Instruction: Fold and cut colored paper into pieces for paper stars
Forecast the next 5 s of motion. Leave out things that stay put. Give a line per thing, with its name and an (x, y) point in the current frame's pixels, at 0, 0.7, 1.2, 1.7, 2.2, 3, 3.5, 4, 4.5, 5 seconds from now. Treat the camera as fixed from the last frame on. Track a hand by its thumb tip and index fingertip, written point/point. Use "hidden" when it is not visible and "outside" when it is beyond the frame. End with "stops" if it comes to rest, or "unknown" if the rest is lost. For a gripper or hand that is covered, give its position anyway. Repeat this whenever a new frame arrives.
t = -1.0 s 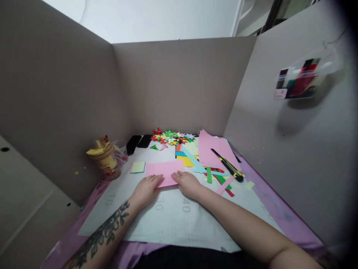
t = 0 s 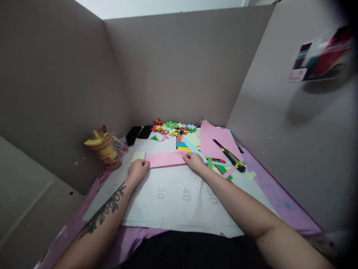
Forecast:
left hand: (149, 162)/(147, 169) (150, 166)/(148, 171) (150, 165)/(148, 170) (150, 166)/(147, 171) (149, 166)/(147, 171) (149, 167)/(147, 170) (155, 168)/(167, 166) (154, 168)/(167, 167) (154, 171)/(163, 169) (142, 177)/(147, 173)
right hand: (184, 157)/(186, 161) (185, 161)/(186, 164) (185, 159)/(187, 163) (185, 159)/(187, 162) (186, 160)/(187, 162) (185, 160)/(187, 162) (185, 160)/(187, 159) (185, 160)/(185, 158) (176, 174)/(173, 166) (166, 166)/(166, 158)

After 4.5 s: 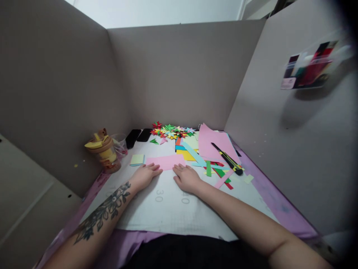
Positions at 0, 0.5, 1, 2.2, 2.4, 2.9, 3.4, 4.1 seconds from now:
pink paper sheet: (166, 162) (162, 164) (165, 163) (167, 166) (169, 177) (171, 187) (171, 179) (168, 166)
left hand: (153, 174)/(163, 172) (142, 180)/(146, 176) (155, 171)/(157, 169) (151, 168)/(152, 166) (151, 171)/(148, 161) (153, 191)/(152, 181) (154, 181)/(153, 176) (150, 168)/(146, 165)
right hand: (175, 177)/(172, 169) (166, 169)/(165, 161) (177, 168)/(179, 158) (179, 168)/(180, 161) (188, 177)/(184, 172) (189, 182)/(186, 174) (187, 171)/(189, 170) (187, 162)/(188, 161)

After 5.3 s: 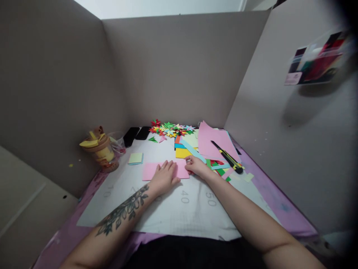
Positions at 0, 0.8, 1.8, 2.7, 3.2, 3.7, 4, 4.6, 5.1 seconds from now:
pink paper sheet: (164, 170) (165, 170) (163, 162) (167, 165) stops
left hand: (178, 180)/(177, 166) (182, 182)/(188, 172) (148, 162)/(146, 149) (155, 175)/(156, 174) (150, 167)/(147, 173) (150, 169)/(147, 172) (150, 169)/(146, 172) (149, 169)/(146, 172) (149, 168)/(151, 165)
right hand: (186, 168)/(183, 161) (187, 161)/(184, 158) (187, 159)/(185, 159) (185, 168)/(183, 171) (185, 164)/(185, 169) (185, 164)/(186, 169) (185, 165)/(185, 168) (185, 165)/(186, 167) (186, 166)/(184, 164)

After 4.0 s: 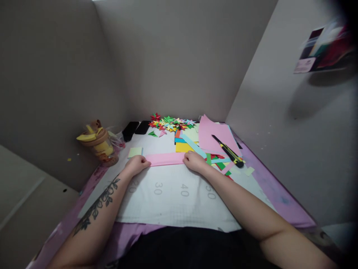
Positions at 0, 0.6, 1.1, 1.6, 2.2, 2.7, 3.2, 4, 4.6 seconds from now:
left hand: (150, 163)/(146, 167) (149, 163)/(146, 166) (148, 162)/(151, 159) (150, 165)/(163, 166) (143, 167)/(154, 166) (145, 164)/(150, 163) (163, 161)/(161, 164) (166, 162)/(172, 161) (169, 166)/(178, 165)
right hand: (185, 159)/(185, 162) (185, 159)/(185, 161) (186, 160)/(184, 158) (178, 167)/(169, 166) (185, 166)/(178, 165) (191, 159)/(185, 157) (181, 159)/(181, 162) stops

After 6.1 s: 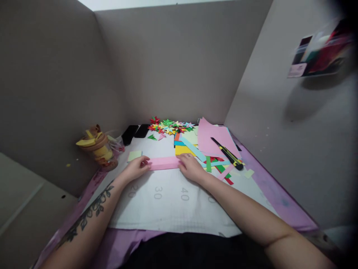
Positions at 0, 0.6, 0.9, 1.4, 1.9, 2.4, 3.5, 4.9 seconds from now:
left hand: (149, 166)/(150, 161) (149, 165)/(147, 169) (149, 166)/(146, 169) (148, 166)/(147, 170) (148, 167)/(147, 170) (148, 167)/(146, 169) (155, 170)/(166, 169) (167, 183)/(167, 169)
right hand: (180, 166)/(176, 160) (183, 162)/(184, 166) (183, 163)/(184, 165) (183, 163)/(184, 165) (183, 163)/(184, 165) (183, 163)/(186, 165) (178, 171)/(169, 169) (175, 182)/(172, 168)

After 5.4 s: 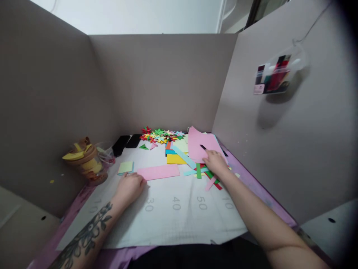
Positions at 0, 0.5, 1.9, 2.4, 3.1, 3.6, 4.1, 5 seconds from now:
yellow and black utility knife: (213, 157) (194, 167) (193, 175) (188, 174) (187, 180) (183, 183) (177, 186) (174, 189)
left hand: (146, 182)/(144, 183) (168, 178)/(167, 166) (164, 175)/(165, 170) (159, 185)/(167, 180) (161, 181)/(152, 190) (158, 184)/(157, 184) (151, 186)/(163, 176) (137, 201)/(164, 182)
right hand: (203, 160)/(204, 153) (205, 167)/(196, 161) (201, 176)/(190, 170) (198, 174)/(187, 170) (197, 179)/(187, 175) (193, 183)/(184, 178) (188, 186)/(180, 182) (184, 188)/(175, 183)

